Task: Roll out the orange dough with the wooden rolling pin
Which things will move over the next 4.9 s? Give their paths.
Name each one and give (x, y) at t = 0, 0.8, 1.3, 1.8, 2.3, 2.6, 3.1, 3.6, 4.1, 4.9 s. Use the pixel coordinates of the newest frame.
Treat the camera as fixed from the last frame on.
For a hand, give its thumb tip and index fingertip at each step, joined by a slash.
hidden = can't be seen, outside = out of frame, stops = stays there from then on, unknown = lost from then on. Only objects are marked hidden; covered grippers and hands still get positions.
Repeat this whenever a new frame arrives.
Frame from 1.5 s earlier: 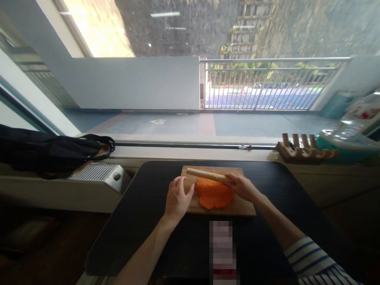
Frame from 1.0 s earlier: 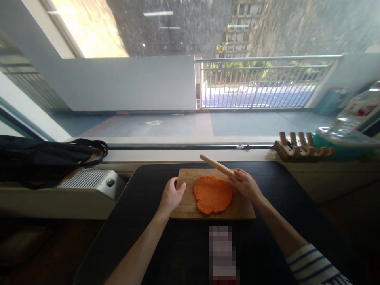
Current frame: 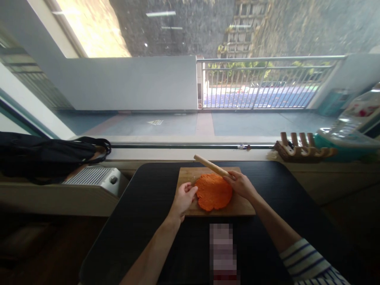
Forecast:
wooden rolling pin: (216, 169) (216, 169) (208, 186) (206, 187) (206, 183) (205, 179) (205, 181) (208, 190) (206, 186) (207, 192)
left hand: (197, 186)/(193, 184) (200, 176)/(198, 169) (193, 180)/(195, 177) (194, 188)/(196, 180) (196, 176)/(193, 169) (195, 169)/(191, 165) (196, 172)/(192, 167) (198, 189)/(193, 178) (199, 182)/(193, 173) (199, 192)/(195, 184)
right hand: (224, 177)/(224, 176) (225, 177)/(224, 179) (220, 188)/(217, 184) (215, 185)/(212, 176) (211, 175)/(212, 167) (211, 169)/(211, 163) (212, 171)/(212, 165) (216, 189)/(215, 176) (213, 182)/(215, 171) (217, 194)/(216, 182)

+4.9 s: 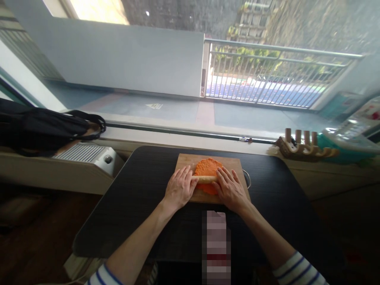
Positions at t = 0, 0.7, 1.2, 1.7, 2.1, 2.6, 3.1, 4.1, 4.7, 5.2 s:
wooden rolling pin: (205, 180) (206, 181) (200, 177) (196, 178) (200, 182) (204, 187) (197, 180) (209, 189) (201, 183) (200, 177)
left hand: (197, 179)/(193, 171) (197, 184)/(194, 177) (195, 184)/(190, 182) (187, 173)/(183, 169) (191, 180)/(186, 170) (200, 193)/(194, 180) (191, 177)/(185, 167) (204, 203)/(200, 186) (200, 186)/(193, 170) (195, 169)/(192, 160)
right hand: (215, 183)/(215, 171) (216, 186)/(215, 175) (212, 176)/(206, 169) (200, 163)/(199, 156) (202, 168)/(201, 159) (212, 179)/(210, 166) (201, 166)/(202, 155) (217, 189)/(216, 175) (209, 176)/(210, 165) (207, 167)/(209, 158)

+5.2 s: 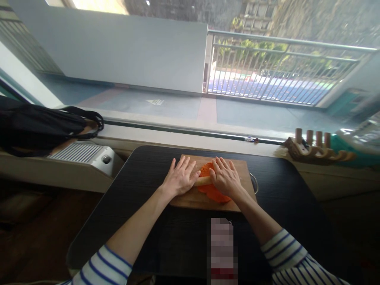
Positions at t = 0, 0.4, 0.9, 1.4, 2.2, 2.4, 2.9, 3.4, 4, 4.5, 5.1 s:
wooden rolling pin: (204, 181) (203, 185) (209, 181) (210, 172) (210, 180) (211, 180) (210, 172) (210, 168) (211, 166) (211, 171) (211, 183)
left hand: (199, 173)/(195, 163) (194, 189)/(191, 183) (201, 182)/(197, 177) (203, 162)/(196, 155) (203, 177)/(196, 164) (203, 180)/(196, 166) (205, 159)/(197, 151) (206, 153)/(199, 147) (206, 148)/(200, 146) (206, 160)/(199, 154) (203, 185)/(196, 172)
right hand: (212, 171)/(213, 161) (212, 175)/(215, 164) (222, 173)/(223, 164) (221, 161)/(221, 154) (223, 176)/(224, 165) (223, 178)/(225, 166) (223, 162)/(223, 154) (224, 157)/(224, 150) (225, 153)/(223, 149) (223, 163)/(223, 153) (222, 185)/(223, 172)

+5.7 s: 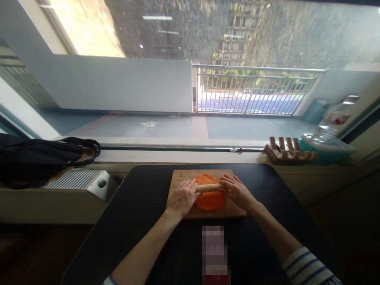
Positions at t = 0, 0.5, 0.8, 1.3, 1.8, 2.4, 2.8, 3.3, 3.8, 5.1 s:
wooden rolling pin: (208, 188) (207, 181) (206, 178) (206, 175) (206, 174) (207, 181) (208, 188) (209, 196) (213, 195) (216, 192)
left hand: (199, 194)/(198, 185) (201, 181)/(196, 172) (200, 172)/(195, 166) (199, 164)/(194, 159) (199, 163)/(195, 160) (201, 176)/(195, 170) (201, 190)/(195, 181) (200, 205)/(196, 191) (201, 200)/(204, 197) (210, 198)/(207, 184)
right hand: (220, 189)/(217, 184) (215, 177)/(216, 170) (214, 170)/(214, 166) (215, 164)/(214, 161) (215, 164)/(213, 161) (217, 174)/(217, 168) (219, 190)/(219, 178) (224, 207)/(223, 191) (230, 199)/(225, 193) (229, 195)/(228, 182)

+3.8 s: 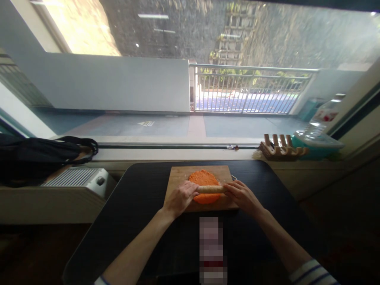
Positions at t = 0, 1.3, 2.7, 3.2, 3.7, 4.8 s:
wooden rolling pin: (210, 189) (212, 187) (212, 180) (212, 186) (211, 178) (209, 174)
left hand: (198, 194)/(200, 191) (207, 192)/(204, 180) (208, 176)/(203, 168) (208, 190)/(204, 177) (207, 173)/(200, 164) (203, 162)/(198, 158)
right hand: (225, 193)/(221, 187) (225, 189)/(224, 178) (219, 172)/(220, 167) (223, 186)/(223, 176) (218, 168)/(217, 164) (216, 161)/(215, 157)

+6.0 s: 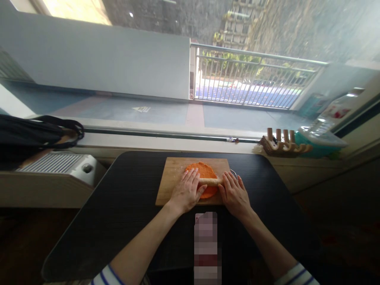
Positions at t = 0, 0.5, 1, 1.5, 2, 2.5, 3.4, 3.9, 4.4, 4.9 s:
wooden rolling pin: (210, 182) (211, 187) (210, 184) (211, 190) (208, 191) (194, 196) (190, 182) (191, 185) (190, 176) (190, 178)
left hand: (205, 186)/(200, 173) (205, 195)/(200, 180) (205, 188)/(200, 174) (203, 200)/(200, 185) (195, 197)/(197, 192) (182, 204)/(184, 198) (183, 178)/(177, 168) (185, 182)/(177, 170) (183, 165)/(177, 157) (184, 167)/(178, 159)
right hand: (221, 186)/(222, 175) (222, 195)/(223, 182) (220, 188)/(222, 176) (223, 203)/(223, 190) (225, 195)/(219, 188) (208, 197)/(203, 191) (197, 173)/(200, 163) (199, 178)/(202, 167) (201, 165)/(201, 158) (201, 167)/(202, 159)

